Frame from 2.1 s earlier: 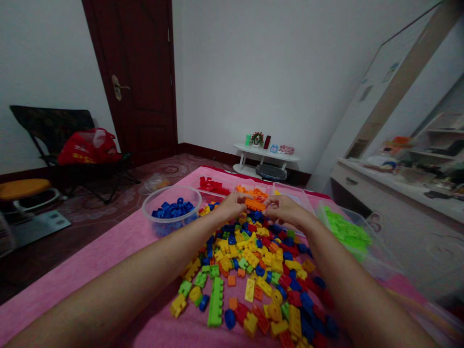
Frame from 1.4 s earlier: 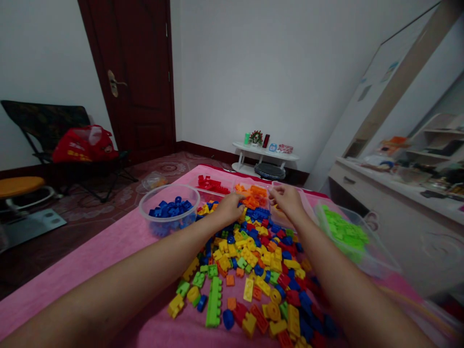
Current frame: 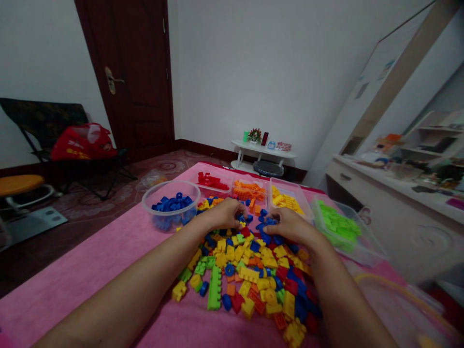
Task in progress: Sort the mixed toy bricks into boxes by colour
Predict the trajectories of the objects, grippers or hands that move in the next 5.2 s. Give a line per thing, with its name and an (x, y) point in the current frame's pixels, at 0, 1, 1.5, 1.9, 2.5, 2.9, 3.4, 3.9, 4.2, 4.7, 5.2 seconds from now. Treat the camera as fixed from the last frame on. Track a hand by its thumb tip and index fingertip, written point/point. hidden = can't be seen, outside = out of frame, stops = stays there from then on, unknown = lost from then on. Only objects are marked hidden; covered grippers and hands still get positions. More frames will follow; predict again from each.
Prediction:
handful of blue bricks: (269, 223) (266, 220) (249, 216) (198, 172) hidden hidden hidden hidden hidden hidden hidden
handful of blue bricks: hidden hidden hidden hidden (257, 242) (261, 211) (260, 218) (257, 231) (257, 232) (266, 217) (271, 207)
left hand: (242, 228)/(246, 220) (254, 195)/(260, 210) (262, 202)/(262, 212) (202, 183)/(202, 172) (241, 226)/(240, 225) (242, 219)/(245, 216) (239, 232)/(251, 230) (246, 242)/(249, 232) (242, 241)/(244, 236) (249, 226)/(251, 217) (245, 209)/(250, 203)
right hand: (265, 229)/(269, 227) (263, 211)/(260, 206) (267, 187)/(264, 181) (277, 185)/(273, 183) (258, 254)/(257, 248) (259, 213)/(253, 209) (257, 222)/(251, 222) (257, 242)/(254, 235) (257, 242)/(254, 239) (258, 225)/(253, 219) (262, 201)/(261, 203)

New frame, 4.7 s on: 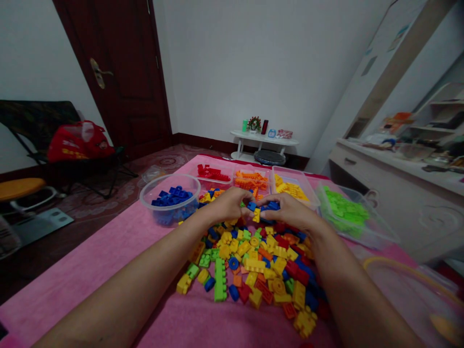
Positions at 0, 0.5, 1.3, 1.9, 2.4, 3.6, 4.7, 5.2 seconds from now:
handful of blue bricks: (270, 206) (275, 195) (213, 172) hidden hidden hidden hidden hidden
small blue brick: hidden hidden hidden hidden (235, 230) hidden (177, 184) hidden
left hand: (253, 216)/(254, 207) (248, 199)/(253, 193) (221, 158)/(227, 163) (227, 208)/(233, 204) (229, 216)/(236, 210) (221, 159)/(219, 164) (233, 174)/(234, 179) (231, 185)/(234, 180)
right hand: (263, 215)/(257, 209) (265, 190)/(264, 192) (285, 166)/(269, 176) (263, 225)/(261, 218) (240, 234)/(236, 229) (209, 231)/(211, 223) (175, 169)/(182, 167) (239, 202)/(233, 196)

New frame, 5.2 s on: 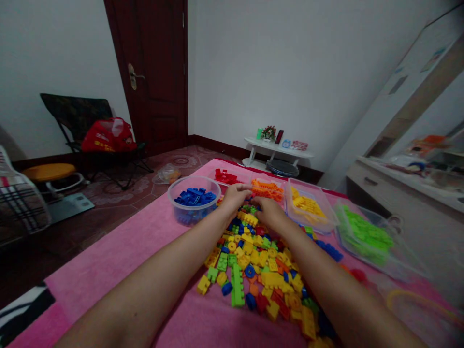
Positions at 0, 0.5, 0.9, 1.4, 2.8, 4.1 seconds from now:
handful of green bricks: hidden hidden (266, 215) (275, 209) hidden hidden
left hand: (251, 193)/(253, 188) (247, 217)/(255, 214) (252, 208)/(258, 205) (273, 207)/(278, 199) (281, 213)/(285, 210) (265, 248)/(271, 242)
right hand: (257, 211)/(250, 204) (258, 224)/(249, 216) (271, 222)/(265, 214) (284, 215)/(281, 203) (402, 198)/(387, 199) (312, 246)/(311, 236)

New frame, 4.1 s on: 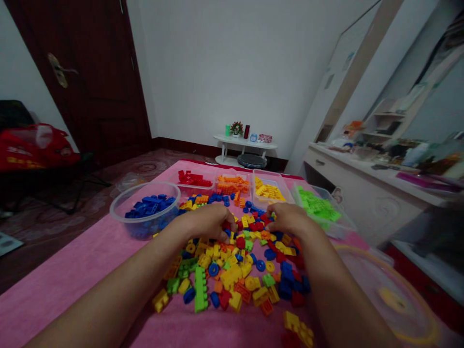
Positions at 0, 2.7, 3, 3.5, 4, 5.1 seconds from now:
left hand: (227, 242)/(234, 234) (184, 177)/(187, 178) (183, 180)/(187, 177) (222, 205)/(229, 204) (208, 221)/(216, 211) (216, 217)/(215, 212)
right hand: (271, 228)/(270, 219) (259, 182)/(257, 185) (256, 189)/(254, 194) (228, 228)/(222, 223) (242, 230)/(239, 226) (229, 224)/(227, 213)

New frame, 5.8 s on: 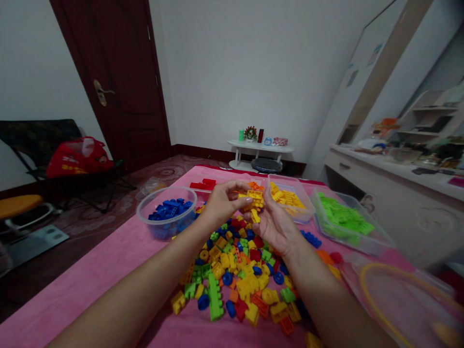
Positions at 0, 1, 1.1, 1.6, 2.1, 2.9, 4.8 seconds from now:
handful of red bricks: hidden hidden hidden hidden hidden (252, 219) (235, 204)
left hand: (254, 201)/(249, 191) (247, 200)/(252, 191) (247, 202)/(252, 196) (253, 220)/(260, 216) (254, 221)/(260, 218) (255, 207)/(263, 215) (240, 196)/(239, 196)

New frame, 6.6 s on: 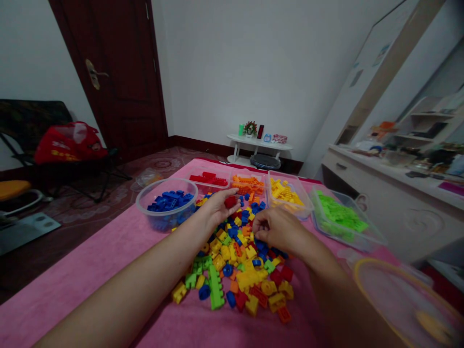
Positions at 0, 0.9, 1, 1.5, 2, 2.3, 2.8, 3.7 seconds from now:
handful of red bricks: (231, 201) (249, 211) (244, 206) (246, 216) (224, 165) hidden hidden hidden
left hand: (237, 192)/(238, 189) (252, 196)/(259, 202) (249, 196)/(254, 198) (255, 201)/(259, 207) (229, 162)/(229, 159) (226, 162)/(222, 157) (253, 211)/(257, 207) (225, 243)/(228, 232)
right hand: (264, 233)/(258, 234) (262, 205)/(260, 203) (263, 216)/(263, 214) (264, 219)/(264, 217) (283, 190)/(279, 189) (289, 192)/(284, 192) (296, 244)/(295, 236) (264, 246)/(261, 242)

